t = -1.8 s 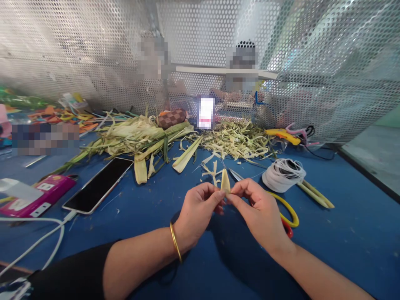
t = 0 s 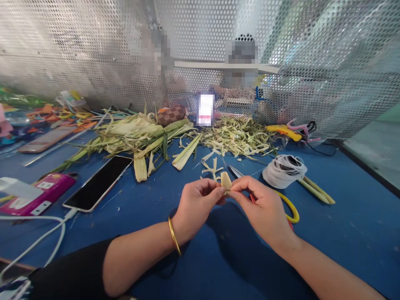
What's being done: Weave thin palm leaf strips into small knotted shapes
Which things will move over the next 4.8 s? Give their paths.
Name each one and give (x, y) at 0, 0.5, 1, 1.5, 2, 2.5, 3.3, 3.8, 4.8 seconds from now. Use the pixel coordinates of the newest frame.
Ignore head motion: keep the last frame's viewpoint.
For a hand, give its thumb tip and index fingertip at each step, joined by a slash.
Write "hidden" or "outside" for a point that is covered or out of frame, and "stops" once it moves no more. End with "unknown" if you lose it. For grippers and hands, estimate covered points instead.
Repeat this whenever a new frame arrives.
left hand: (227, 187)/(225, 195) (233, 191)/(229, 196) (229, 188)/(224, 197) (230, 191)/(232, 198) (232, 192)/(230, 198) (229, 190)/(223, 194) (226, 187)/(221, 194) (229, 188)/(224, 194) (229, 187)/(225, 191)
right hand: (230, 190)/(232, 195) (233, 190)/(238, 189) (233, 193)/(227, 197) (232, 190)/(234, 195) (232, 188)/(235, 192) (233, 190)/(230, 195) (230, 192)/(228, 193) (231, 192)/(230, 198) (230, 188)/(231, 175)

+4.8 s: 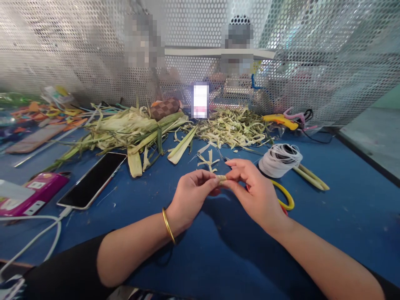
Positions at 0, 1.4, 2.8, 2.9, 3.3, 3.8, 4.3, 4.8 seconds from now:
folded pale palm leaf strip: (221, 178) (223, 182) (221, 179) (220, 178) (216, 168) (215, 170) (212, 169) (224, 183)
spool of white thread: (279, 160) (279, 160) (279, 160) (279, 160) (279, 160) (279, 160) (279, 160) (266, 172)
left hand: (223, 178)/(220, 182) (225, 181)/(222, 186) (224, 181)/(220, 188) (224, 182)/(219, 188) (220, 171)/(217, 178) (219, 172)/(217, 179) (216, 172)/(214, 179) (227, 183)/(226, 193)
right hand: (225, 180)/(225, 166) (226, 181)/(226, 186) (271, 182)/(259, 175) (262, 173)/(253, 168) (243, 176)/(240, 176) (235, 159)/(238, 154) (242, 157)/(240, 159) (210, 219)/(210, 223)

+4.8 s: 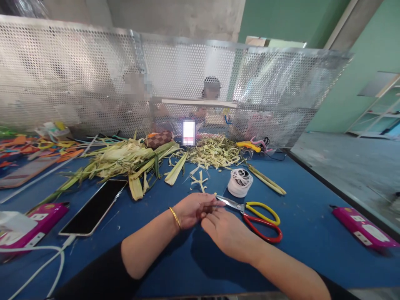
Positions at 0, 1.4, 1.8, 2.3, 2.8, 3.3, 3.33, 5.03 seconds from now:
folded pale palm leaf strip: (214, 195) (202, 187) (205, 189) (205, 190) (204, 190) (211, 192) (210, 191) (202, 186)
scissors with red and yellow handles: (246, 212) (246, 212) (257, 215) (257, 206) (250, 204) (255, 202) stops
spool of white thread: (240, 182) (254, 176) stops
left hand: (216, 195)/(216, 203) (203, 188)/(205, 191) (205, 190)/(206, 193) (206, 191)/(207, 194) (206, 191)/(207, 194) (212, 194)/(212, 200) (212, 194)/(211, 199) (202, 186)/(202, 191)
right hand: (207, 226)/(207, 231) (261, 202)/(256, 190) (267, 229)/(253, 208) (249, 206)/(250, 209) (252, 210)/(249, 205) (211, 200)/(206, 197) (209, 199)/(206, 201) unknown

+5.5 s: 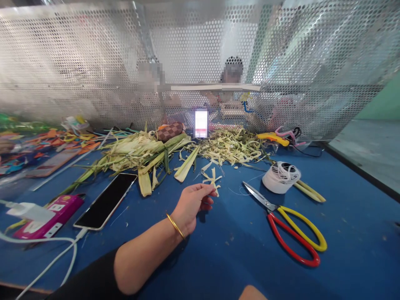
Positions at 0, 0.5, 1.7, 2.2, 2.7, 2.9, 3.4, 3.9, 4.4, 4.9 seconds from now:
folded pale palm leaf strip: (214, 187) (214, 187) (227, 197) (227, 201) (235, 188) (240, 184) (233, 195) (231, 196) (228, 199) (231, 202)
cross-shaped palm leaf knot: (213, 178) (213, 178) (213, 178) (213, 178) (218, 183) (224, 187) (225, 188) (224, 188) (222, 190) (223, 197)
left hand: (216, 186)/(214, 193) (215, 185)/(214, 192) (229, 198)/(227, 204) (227, 202)/(227, 209) (215, 181)/(216, 185) (220, 185)/(221, 189) (215, 181)/(217, 183) (222, 183)/(226, 191) (224, 189)/(226, 189) (227, 187)/(227, 198)

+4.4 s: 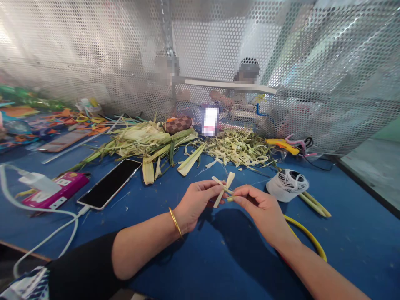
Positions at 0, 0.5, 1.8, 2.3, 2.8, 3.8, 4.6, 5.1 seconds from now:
cross-shaped palm leaf knot: (224, 188) (225, 195) (233, 202) (233, 204) (229, 199) (235, 204) (229, 203) (224, 202)
left hand: (228, 187)/(228, 188) (231, 185)/(229, 197) (237, 201)/(242, 202) (238, 202)/(237, 204) (232, 197)/(230, 199) (236, 202)/(236, 204) (239, 202)/(232, 204) (235, 199)/(229, 201)
right hand: (234, 196)/(233, 201) (237, 200)/(236, 204) (234, 196)/(236, 201) (234, 198)/(236, 206) (239, 197)/(233, 192) (236, 196)/(234, 193) (234, 199)/(236, 203) (238, 202)/(226, 199)

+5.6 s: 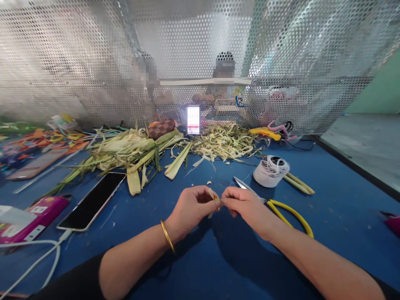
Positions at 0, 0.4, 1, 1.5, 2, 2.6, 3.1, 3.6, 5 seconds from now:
folded pale palm leaf strip: (217, 201) (209, 193) (216, 198) (214, 200) (212, 197) (215, 199) (201, 185) (200, 184) (214, 174)
cross-shaped palm leaf knot: (214, 200) (207, 198) (212, 201) (211, 197) (209, 201) (212, 196) (200, 187) (199, 188) (211, 176)
left hand: (226, 202)/(218, 205) (218, 197)/(212, 197) (224, 202)/(216, 202) (219, 203)/(216, 204) (219, 200)/(215, 203) (220, 204)/(217, 210) (206, 183)/(204, 188) (204, 183)/(204, 189) (220, 175)/(216, 180)
right hand: (221, 199)/(225, 208) (222, 200)/(207, 191) (223, 196)/(222, 206) (217, 199)/(223, 209) (222, 198)/(217, 205) (219, 201)/(222, 207) (250, 190)/(254, 191) (238, 186)/(237, 190) (230, 153)/(230, 160)

